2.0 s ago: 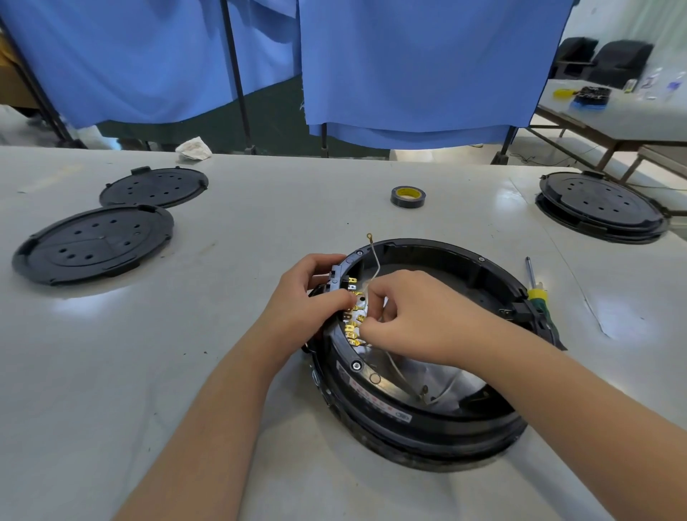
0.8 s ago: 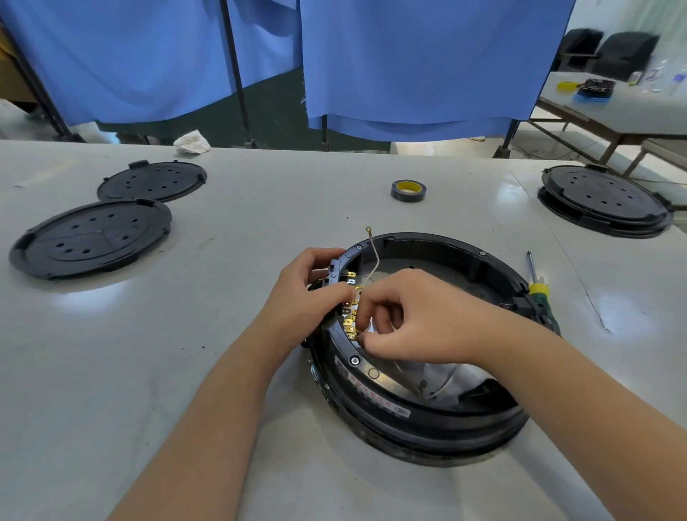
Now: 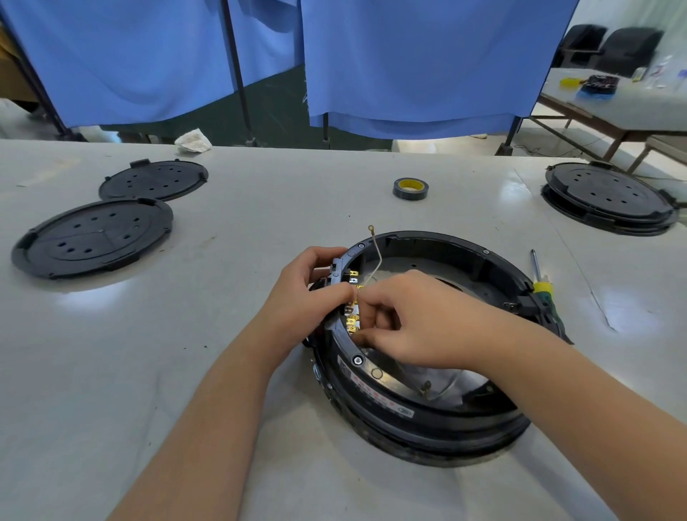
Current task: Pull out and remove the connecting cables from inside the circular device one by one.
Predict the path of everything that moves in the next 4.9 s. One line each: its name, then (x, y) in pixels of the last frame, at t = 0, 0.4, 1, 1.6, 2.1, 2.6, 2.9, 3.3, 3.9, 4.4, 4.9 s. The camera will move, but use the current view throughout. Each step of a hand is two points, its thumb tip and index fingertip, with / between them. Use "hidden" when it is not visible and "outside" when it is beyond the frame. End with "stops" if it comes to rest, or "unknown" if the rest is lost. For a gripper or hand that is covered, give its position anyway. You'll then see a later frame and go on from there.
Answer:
round black device housing: (430, 347) (431, 347) (430, 347) (431, 346) (429, 347) (433, 339) (433, 331) (433, 329) (431, 345) stops
white cable with brass terminals: hidden hidden hidden hidden (436, 283) (449, 213) (421, 225) (395, 237) (408, 228) (423, 218) (423, 218)
left hand: (349, 292)/(352, 255) (350, 292)/(353, 255) (351, 293)/(352, 255) (352, 291)/(353, 254) (355, 292)/(354, 255) (356, 294)/(359, 255) (355, 293)/(358, 254) (357, 292)/(356, 253) (356, 293)/(355, 255) (357, 292)/(356, 254) (351, 278)/(352, 255)
right hand: (353, 333)/(373, 335) (355, 333)/(375, 334) (353, 334)/(377, 334) (352, 332)/(377, 331) (381, 241)/(391, 251) (421, 125)/(428, 142) (396, 163)/(408, 169) (388, 222)/(384, 230) (398, 209)/(384, 208) (365, 280)/(354, 282) (356, 284)/(361, 290)

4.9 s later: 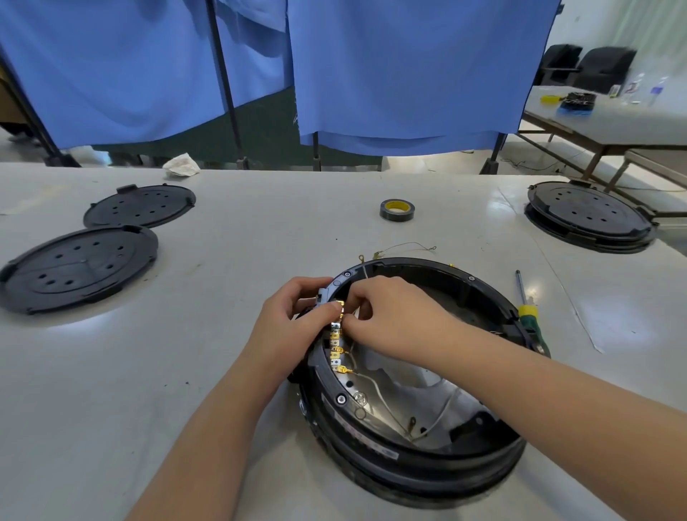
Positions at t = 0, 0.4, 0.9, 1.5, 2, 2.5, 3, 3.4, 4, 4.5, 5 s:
bunch of white cables with brass terminals: (388, 405) (387, 407) (387, 407) (388, 406) (388, 403) (388, 405) (373, 400) (383, 408) (377, 402) (394, 395) (359, 245)
right hand: (341, 314)/(346, 320) (339, 310)/(353, 318) (346, 329)/(344, 327) (339, 327)/(347, 333) (340, 322)/(344, 329) (342, 345)/(341, 355) (337, 347)/(362, 355) (336, 344)/(360, 351) (334, 363)/(357, 375) (340, 352)/(373, 360) (374, 171)/(397, 201)

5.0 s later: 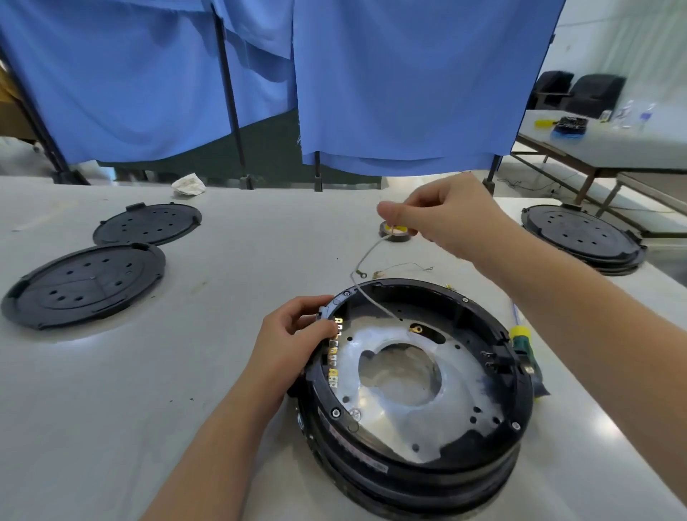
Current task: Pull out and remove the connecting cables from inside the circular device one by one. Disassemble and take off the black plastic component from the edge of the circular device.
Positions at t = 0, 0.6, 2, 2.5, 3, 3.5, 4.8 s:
round black device housing: (413, 395) (412, 375) (391, 396) (389, 402) (384, 409) (388, 408) (381, 408)
bunch of white cables with brass terminals: (360, 269) (362, 226) (350, 270) stops
black plastic power socket: (502, 361) (502, 361) (502, 361) (502, 361) (482, 382) stops
left hand: (337, 328)/(342, 302) (333, 326)/(339, 297) (318, 325)/(327, 299) (445, 358)/(453, 331) (477, 359)/(468, 378) (488, 343)/(466, 389) (483, 336)/(470, 382)
right hand: (374, 200)/(395, 228) (362, 179)/(367, 197) (439, 298)/(425, 306) (506, 342)/(474, 325) (460, 387)/(453, 317) (461, 395)/(471, 313) (461, 394)/(460, 317)

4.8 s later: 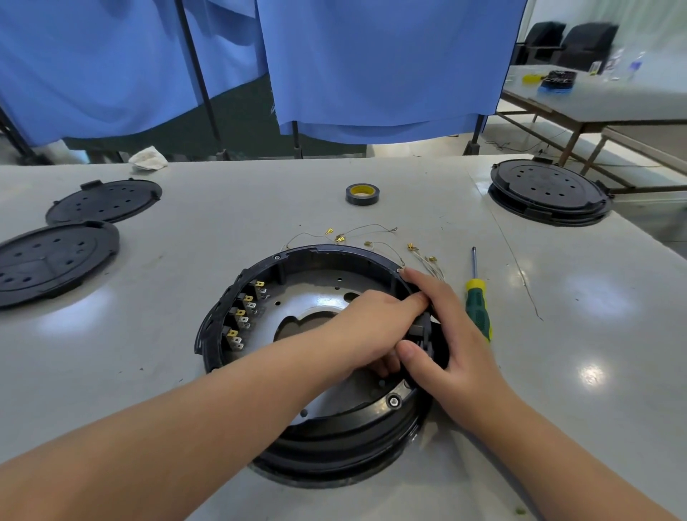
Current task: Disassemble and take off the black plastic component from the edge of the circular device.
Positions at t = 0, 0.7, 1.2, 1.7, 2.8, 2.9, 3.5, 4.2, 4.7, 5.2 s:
round black device housing: (321, 363) (326, 363) (324, 363) (325, 363) (325, 364) (325, 365) (323, 365) (322, 350) (323, 355) (340, 366)
black plastic power socket: (420, 331) hidden hidden hidden (425, 330) (427, 327) (341, 230) (299, 248) stops
left hand: (429, 289)/(414, 334) (428, 334)/(423, 351) (422, 332)/(411, 357) (419, 328)/(410, 354) (424, 324)/(412, 315) (434, 320)/(422, 313) (352, 235)/(345, 236) (304, 253)/(294, 245) (302, 226)/(302, 236) (268, 288)/(273, 275)
right hand: (398, 344)/(403, 270) (400, 343)/(403, 273) (405, 349)/(396, 280) (403, 342)/(392, 291) (400, 344)/(395, 301) (399, 345)/(398, 315) (405, 342)/(390, 286) (417, 333)/(389, 283) (418, 334)/(388, 287) (441, 326)/(401, 273)

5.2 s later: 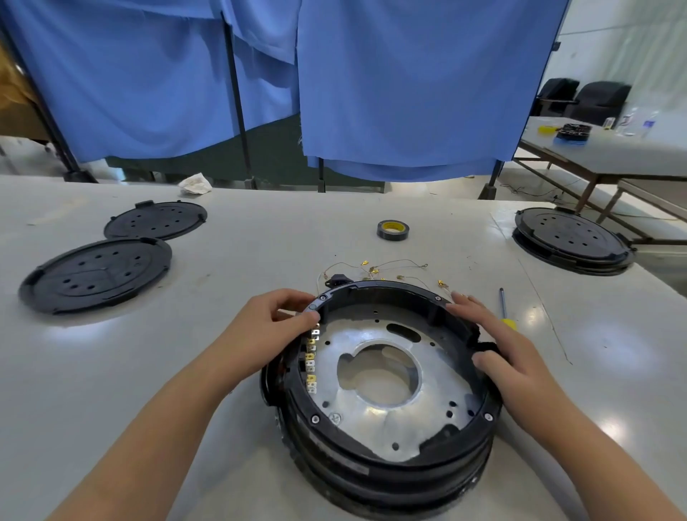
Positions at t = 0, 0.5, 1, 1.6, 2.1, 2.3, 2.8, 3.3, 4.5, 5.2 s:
round black device housing: (382, 392) (385, 397) (400, 342) (390, 354) (389, 351) (388, 352) (387, 356) (390, 356) (371, 354) (366, 355)
black switch with red rocker: hidden hidden (351, 403) (351, 403) (351, 403) (351, 403) (356, 407) (364, 408) (405, 410) (406, 413)
left hand: (317, 312)/(322, 301) (334, 307)/(313, 315) (314, 308)/(322, 309) (321, 323)/(306, 290) unknown
right hand: (480, 362)/(442, 309) (471, 374)/(469, 340) (461, 286)/(456, 263) (462, 310)/(430, 261) (445, 291)/(427, 262) (395, 332)/(383, 331) (358, 386)/(352, 372) (363, 392)/(360, 369) (387, 353)/(386, 361) (398, 338)/(376, 332)

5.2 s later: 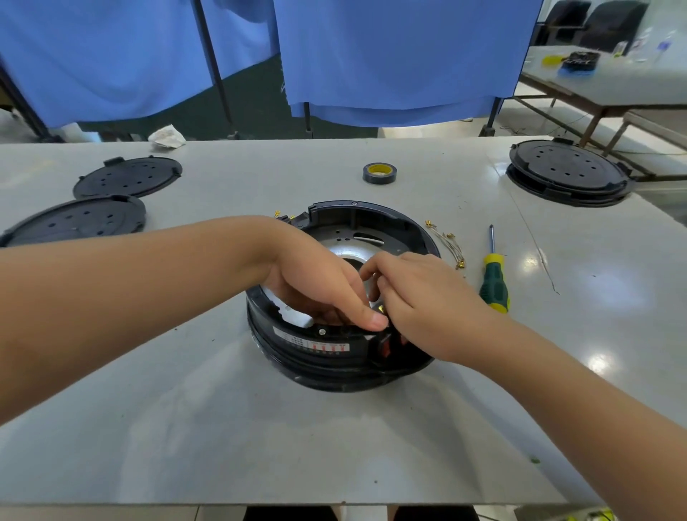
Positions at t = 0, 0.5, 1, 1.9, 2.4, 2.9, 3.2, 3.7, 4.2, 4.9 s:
black switch with red rocker: (384, 345) (385, 345) (385, 344) (388, 342) (394, 349) (447, 315) (458, 288) (450, 292) hidden hidden
right hand: (378, 274)/(356, 271) (378, 270)/(347, 255) (386, 268)/(358, 257) (384, 330)/(395, 307) (384, 346)/(404, 351) (448, 299)/(448, 309) (460, 281)/(465, 292) (458, 264)/(446, 250) (414, 291)/(394, 286) (414, 293)/(397, 290)

